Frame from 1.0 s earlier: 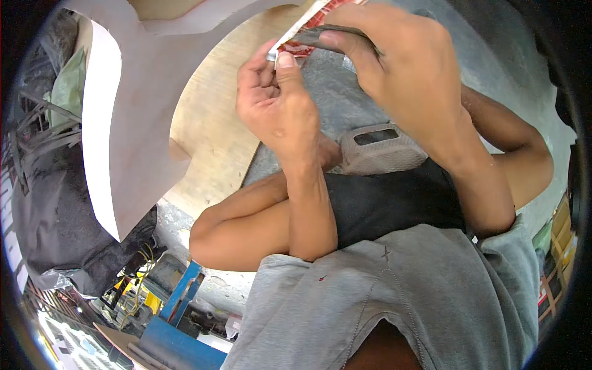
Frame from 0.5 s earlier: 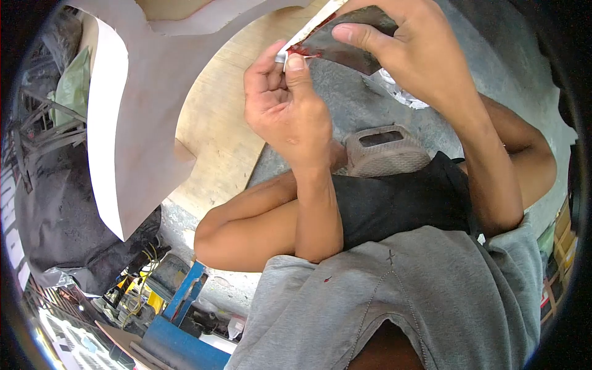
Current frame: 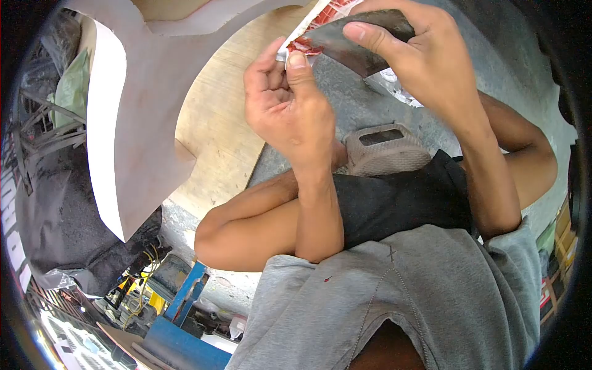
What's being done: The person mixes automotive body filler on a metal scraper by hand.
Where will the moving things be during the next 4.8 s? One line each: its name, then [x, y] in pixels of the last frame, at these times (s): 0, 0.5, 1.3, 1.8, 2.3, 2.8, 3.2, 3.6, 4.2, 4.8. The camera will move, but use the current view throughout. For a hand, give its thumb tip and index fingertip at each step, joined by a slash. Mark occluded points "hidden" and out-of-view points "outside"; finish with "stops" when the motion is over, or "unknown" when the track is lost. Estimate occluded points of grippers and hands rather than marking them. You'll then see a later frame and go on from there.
cut-open white tube of red hardener: [319, 18] [323, 19] [339, 25] [333, 25] [301, 20] [376, 23] [373, 25] [371, 24] [380, 24] [381, 16]
metal scraper with dark grip: [353, 42] [351, 41] [366, 45] [415, 48] [461, 58] [433, 67] [424, 60] [422, 59] [456, 73] [401, 39]
left hand: [297, 52]/[281, 40] [305, 51]/[288, 39] [317, 55]/[300, 41] [296, 56]/[283, 49] [277, 58]/[273, 52] [345, 45]/[342, 41] [344, 46]/[341, 43] [344, 47]/[341, 43] [350, 45]/[343, 39] [316, 37]/[305, 26]
right hand: [359, 28]/[350, 18] [354, 24]/[349, 13] [368, 37]/[358, 24] [425, 37]/[418, 27] [464, 65]/[462, 48] [446, 90]/[422, 73] [435, 86]/[412, 72] [434, 84]/[410, 73] [464, 98]/[441, 72] [431, 58]/[419, 31]

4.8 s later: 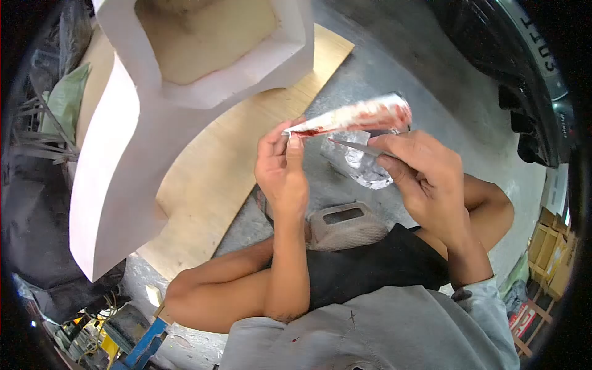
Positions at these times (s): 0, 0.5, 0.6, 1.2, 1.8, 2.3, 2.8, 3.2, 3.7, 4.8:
cut-open white tube of red hardener: [353, 118] [345, 109] [340, 114] [333, 104] [294, 116] [283, 132] [313, 119] [332, 114] [352, 116] [360, 121]
metal scraper with dark grip: [365, 149] [321, 147] [314, 148] [327, 133] [340, 132] [321, 148] [367, 137] [424, 166] [393, 156] [405, 157]
left hand: [298, 136]/[290, 122] [283, 151]/[268, 133] [284, 152]/[272, 134] [276, 150]/[265, 133] [274, 154]/[258, 137] [280, 156]/[268, 141] [276, 150]/[264, 139] [303, 134]/[297, 120] [322, 133]/[322, 126] [327, 134]/[325, 126]
right hand: [387, 162]/[380, 142] [364, 162]/[340, 141] [360, 152]/[335, 134] [338, 136]/[337, 122] [347, 143]/[344, 112] [340, 128]/[335, 92] [386, 124]/[382, 97] [426, 171]/[432, 163] [409, 175]/[384, 164] [422, 177]/[401, 155]

